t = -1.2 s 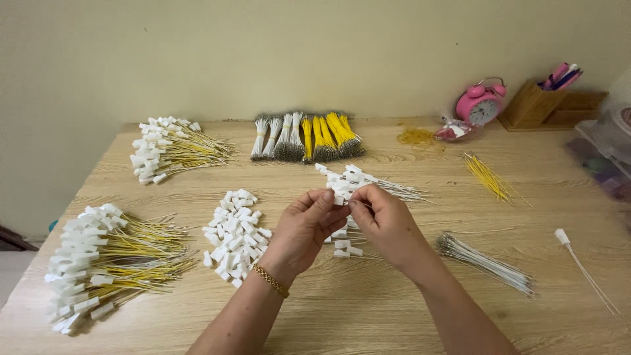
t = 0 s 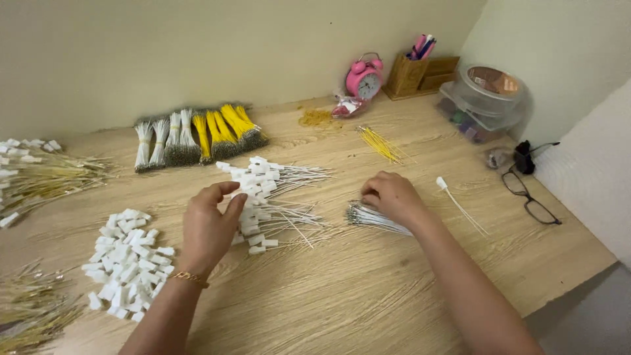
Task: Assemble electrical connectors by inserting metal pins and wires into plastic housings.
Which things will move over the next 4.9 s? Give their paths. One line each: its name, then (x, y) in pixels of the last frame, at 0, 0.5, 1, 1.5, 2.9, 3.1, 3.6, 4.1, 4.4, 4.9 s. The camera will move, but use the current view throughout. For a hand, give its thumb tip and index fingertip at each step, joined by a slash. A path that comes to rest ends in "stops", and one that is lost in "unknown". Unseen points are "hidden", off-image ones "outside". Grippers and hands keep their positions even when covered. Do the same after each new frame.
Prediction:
white plastic connector housing: hidden hidden hidden (183, 211) (232, 209) (232, 209) (229, 207) (231, 208) hidden hidden
white wire with metal pin: hidden hidden (232, 215) (243, 208) (246, 210) (245, 208) (240, 208) (257, 210) hidden hidden
left hand: (242, 196)/(237, 188) (176, 271)/(176, 252) (172, 249)/(170, 254) (168, 204)/(181, 203) (222, 210)/(224, 198) (223, 212)/(224, 200) (219, 210)/(218, 201) (226, 214)/(221, 199) (164, 243)/(160, 232) (179, 223)/(173, 205)
right hand: (366, 200)/(366, 195) (356, 164)/(358, 161) (228, 228)/(226, 224) (244, 213)/(242, 216) (244, 215)/(247, 215) (246, 214)/(250, 213) (238, 214)/(238, 214) (239, 214)/(241, 216) (258, 209)/(258, 209) (368, 216)/(371, 207)

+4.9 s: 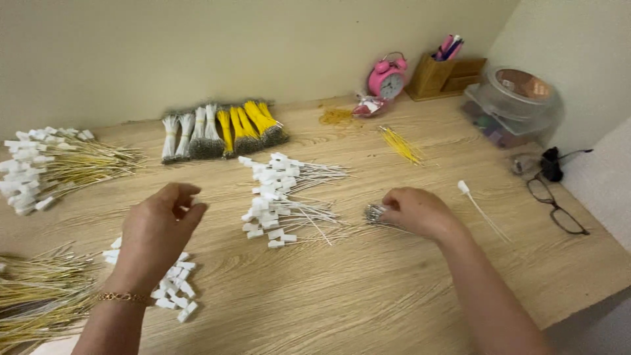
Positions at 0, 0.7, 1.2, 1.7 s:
white plastic connector housing: (194, 201) (253, 203) (264, 204) (262, 208)
small bunch of white wires with metal pins: hidden (401, 185) (322, 185) (286, 198)
left hand: (201, 215)/(196, 197) (259, 210)/(257, 195) (257, 203)/(263, 192) (255, 204)/(260, 201)
right hand: (384, 218)/(387, 210) (407, 192)/(401, 193) (321, 199)/(316, 192) (274, 212)/(270, 208)

